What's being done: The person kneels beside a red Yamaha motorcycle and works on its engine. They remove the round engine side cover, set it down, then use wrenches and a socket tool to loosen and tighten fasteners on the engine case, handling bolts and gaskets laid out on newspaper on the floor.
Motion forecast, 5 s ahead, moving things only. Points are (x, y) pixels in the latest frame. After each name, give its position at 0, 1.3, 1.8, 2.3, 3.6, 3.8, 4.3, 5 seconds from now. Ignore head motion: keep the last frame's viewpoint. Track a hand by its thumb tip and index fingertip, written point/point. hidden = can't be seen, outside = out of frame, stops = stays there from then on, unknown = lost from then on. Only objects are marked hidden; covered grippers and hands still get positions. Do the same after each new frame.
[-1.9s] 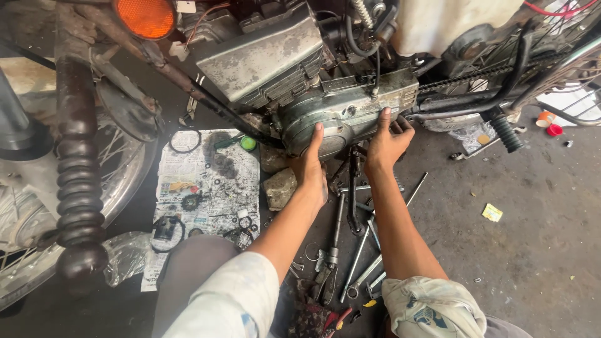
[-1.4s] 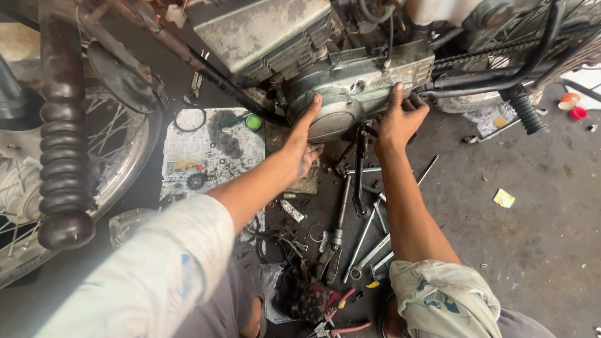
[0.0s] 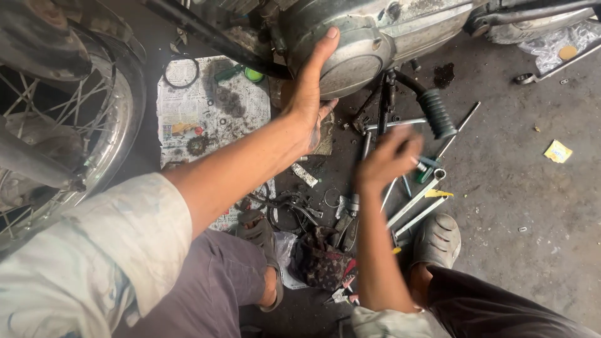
grey metal engine side cover: (376, 42) (365, 33) (372, 28) stops
small dark screw: hidden (371, 77) (366, 52) (365, 51) (367, 48) stops
left hand: (330, 45)/(308, 58) (319, 42)/(314, 68) (321, 42)/(316, 67) stops
right hand: (406, 126)/(396, 132) (366, 89)/(377, 80) (360, 60)/(370, 48) (364, 63)/(370, 53) (366, 51)/(377, 43) (368, 54)/(374, 51) (365, 52)/(373, 44) (369, 53)/(372, 41)

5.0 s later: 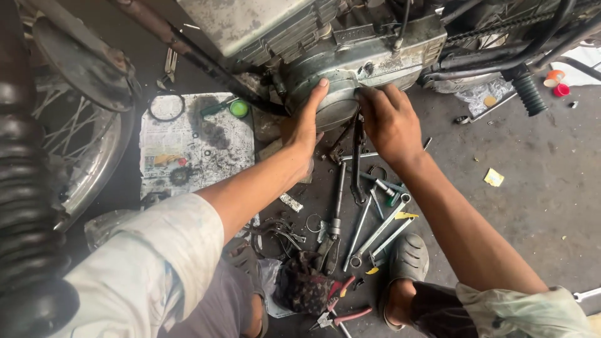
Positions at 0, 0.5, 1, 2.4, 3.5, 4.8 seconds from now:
grey metal engine side cover: (362, 77) (363, 75) (362, 76) (357, 94) (357, 81) (353, 89)
left hand: (324, 85)/(313, 100) (323, 86)/(309, 101) (321, 89)/(313, 99) (320, 91)/(302, 97) (334, 83)/(306, 94) (330, 85)/(295, 94)
right hand: (362, 97)/(365, 88) (369, 111)/(358, 88) (361, 96)/(362, 93) (369, 262)/(371, 269) (392, 201)/(394, 200) (382, 200)/(382, 195)

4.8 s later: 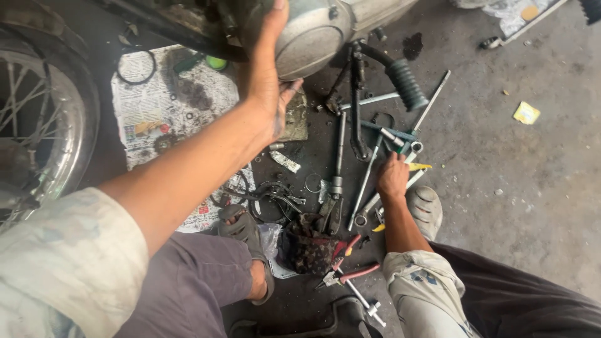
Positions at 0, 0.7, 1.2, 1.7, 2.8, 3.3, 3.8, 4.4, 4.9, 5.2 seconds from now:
grey metal engine side cover: (329, 23) outside outside (337, 3) outside outside outside outside stops
short dark screwdriver: (388, 148) (388, 148) hidden hidden (342, 34) (335, 44) (343, 65) (329, 38) (331, 61) (333, 32)
left hand: (285, 17)/(263, 40) (279, 15)/(276, 43) (283, 11)/(277, 45) (278, 18)/(274, 41) (278, 6)/(286, 35) (279, 7)/(286, 36) (280, 5)/(280, 35) (275, 7)/(284, 31) (273, 6)/(293, 26) (275, 5)/(289, 30)
right hand: (389, 162)/(390, 157) (395, 165)/(401, 163) (386, 167)/(390, 167) (394, 166)/(403, 164) (341, 35)/(348, 33) (336, 42)/(336, 55) (354, 37)/(351, 37) (333, 37)/(338, 42) (342, 39)/(338, 38) (326, 36)/(334, 31)

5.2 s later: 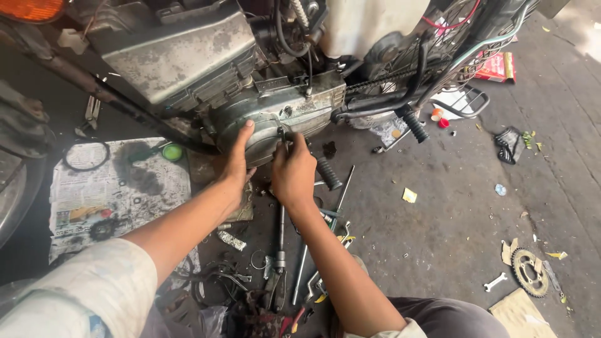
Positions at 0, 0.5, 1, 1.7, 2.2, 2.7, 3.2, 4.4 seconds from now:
short dark screwdriver: (285, 141) (287, 153) (289, 141) (291, 158) (293, 141) (287, 153) (297, 138) (291, 125)
right hand: (279, 142)/(283, 139) (290, 140)/(284, 143) (287, 145)/(291, 144) (292, 141)/(290, 143) (292, 144)/(293, 132) (292, 141)/(297, 138) (294, 141)/(294, 132) (288, 131)/(286, 122)

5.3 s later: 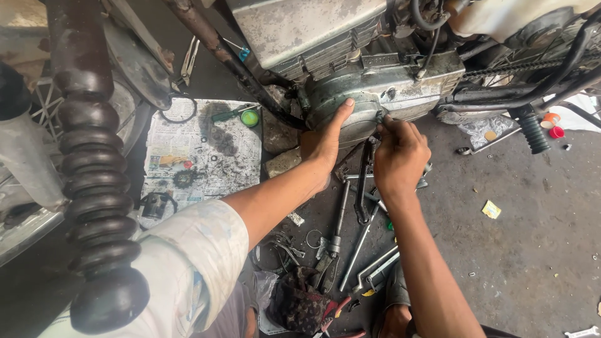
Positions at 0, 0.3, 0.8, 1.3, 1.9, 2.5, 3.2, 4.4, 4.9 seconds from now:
grey metal engine side cover: (384, 100) (383, 96) (383, 99) (386, 99) (383, 96) (382, 96) (383, 95) (371, 117) (368, 123)
short dark screwdriver: (385, 128) (375, 141) (389, 127) (392, 125) (384, 124) (384, 125) (389, 118) (393, 127) (386, 140)
left hand: (351, 106)/(333, 117) (347, 105)/(329, 116) (350, 106)/(327, 117) (353, 105)/(329, 117) (349, 103)/(332, 112) (350, 103)/(329, 114) (351, 102)/(330, 112) (344, 112)/(333, 111) (338, 116)/(328, 120)
right hand: (384, 126)/(385, 120) (381, 123)/(377, 124) (389, 133)/(388, 122) (393, 131)/(387, 120) (387, 125)/(384, 121) (388, 132)/(396, 116) (387, 124)/(392, 115) (390, 121)/(392, 122) (456, 131)/(442, 130)

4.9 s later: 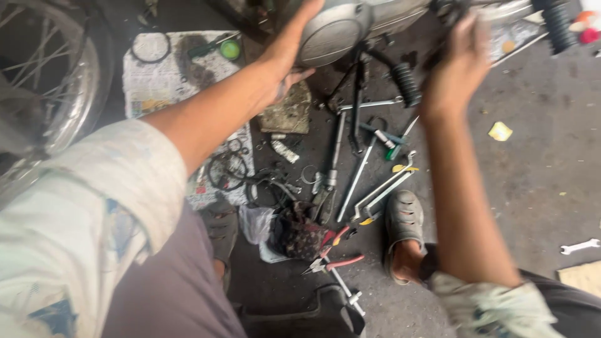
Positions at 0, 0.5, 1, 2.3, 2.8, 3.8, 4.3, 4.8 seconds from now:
grey metal engine side cover: (357, 21) outside outside outside outside outside outside outside
small dark screw: (360, 9) (360, 9) (360, 9) (360, 9) (360, 9) outside stops
short dark screwdriver: (374, 35) (361, 53) (357, 184) (357, 223) stops
long green-handled screwdriver: (405, 134) (405, 134) (405, 134) (435, 126) (381, 116) (397, 133) (405, 126) (411, 113)
left hand: (314, 7)/(310, 24) outside/(318, 7) outside/(307, 16) outside/(310, 20) outside/(316, 23) outside/(313, 21) outside/(314, 17) outside/(312, 15)
right hand: (470, 16)/(451, 21) (370, 49)/(370, 45) (356, 191)/(355, 189) (413, 183)/(432, 163) (377, 174)/(396, 144) (408, 173)/(399, 163) (431, 164)/(418, 165) (432, 166)/(414, 150)

